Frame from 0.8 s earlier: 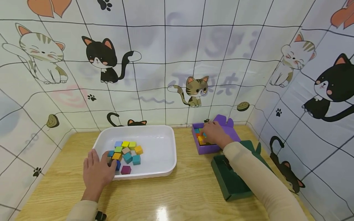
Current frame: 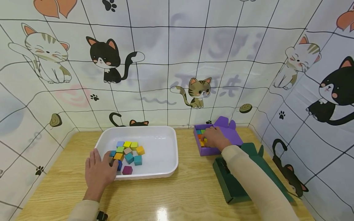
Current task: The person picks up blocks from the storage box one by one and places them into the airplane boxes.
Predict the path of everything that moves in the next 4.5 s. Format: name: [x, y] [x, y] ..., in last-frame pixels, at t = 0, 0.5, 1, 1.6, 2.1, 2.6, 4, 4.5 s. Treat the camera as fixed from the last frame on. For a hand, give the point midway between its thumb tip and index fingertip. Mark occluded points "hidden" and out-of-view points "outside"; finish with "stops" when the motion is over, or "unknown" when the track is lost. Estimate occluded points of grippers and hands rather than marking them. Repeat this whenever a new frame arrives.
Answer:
teal block: [138, 160] [138, 160] [138, 160] [138, 160] [138, 160] [137, 160] [149, 157] [169, 145]
right hand: [205, 145] [206, 146] [205, 143] [175, 142] [150, 155] [140, 160] [152, 156] [171, 146]

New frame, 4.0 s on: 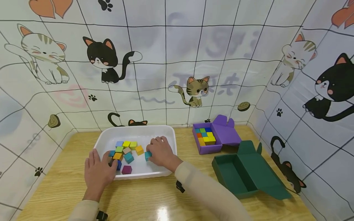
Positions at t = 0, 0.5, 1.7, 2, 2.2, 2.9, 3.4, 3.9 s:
teal block: [148, 156] [168, 145] [208, 131] [209, 138] [208, 140] [207, 143] [207, 143] hidden
right hand: [151, 156] [170, 145] [210, 132] [212, 138] [212, 140] [210, 143] [210, 144] [193, 137]

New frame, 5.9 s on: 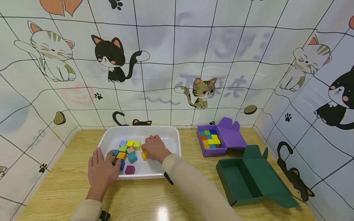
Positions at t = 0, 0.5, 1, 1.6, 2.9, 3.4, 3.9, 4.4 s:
yellow-orange block: [144, 155] [146, 151] [158, 145] [182, 135] [219, 143] [218, 143] [218, 144] hidden
right hand: [146, 155] [149, 152] [160, 146] [183, 137] [221, 143] [221, 145] [221, 144] [206, 138]

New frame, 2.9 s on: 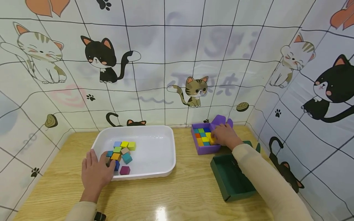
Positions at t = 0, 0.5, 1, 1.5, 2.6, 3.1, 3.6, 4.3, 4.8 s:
purple cardboard box: [213, 137] [213, 137] [213, 137] [214, 137] [222, 133] [230, 133] stops
dark green cardboard box: [243, 173] [243, 173] [243, 173] [243, 173] [243, 173] [243, 173] [243, 173] [244, 173] [220, 173]
right hand: [215, 141] [214, 142] [214, 142] [200, 136] [206, 139] [214, 138] [215, 140] [220, 157] [199, 157]

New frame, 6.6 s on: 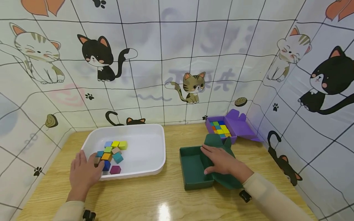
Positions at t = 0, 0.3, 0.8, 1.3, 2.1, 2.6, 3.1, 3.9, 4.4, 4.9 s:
dark green cardboard box: [207, 166] [208, 166] [195, 165] [185, 162] [187, 158] [186, 158] [186, 156] stops
white plastic tray: [124, 151] [122, 151] [119, 151] [116, 151] [115, 150] stops
right hand: [206, 160] [210, 162] [197, 161] [189, 159] [176, 159] [177, 158] [179, 155] [181, 155] [182, 155] unknown

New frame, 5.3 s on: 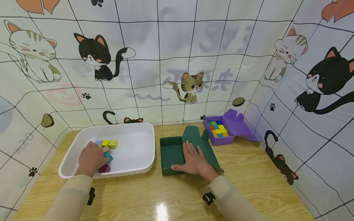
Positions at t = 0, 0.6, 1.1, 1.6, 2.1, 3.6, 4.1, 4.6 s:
teal block: [109, 157] [120, 144] [159, 140] [166, 144] [167, 146] stops
left hand: [105, 160] [120, 145] [159, 141] [165, 145] [166, 146] [130, 137] [106, 148] [106, 150]

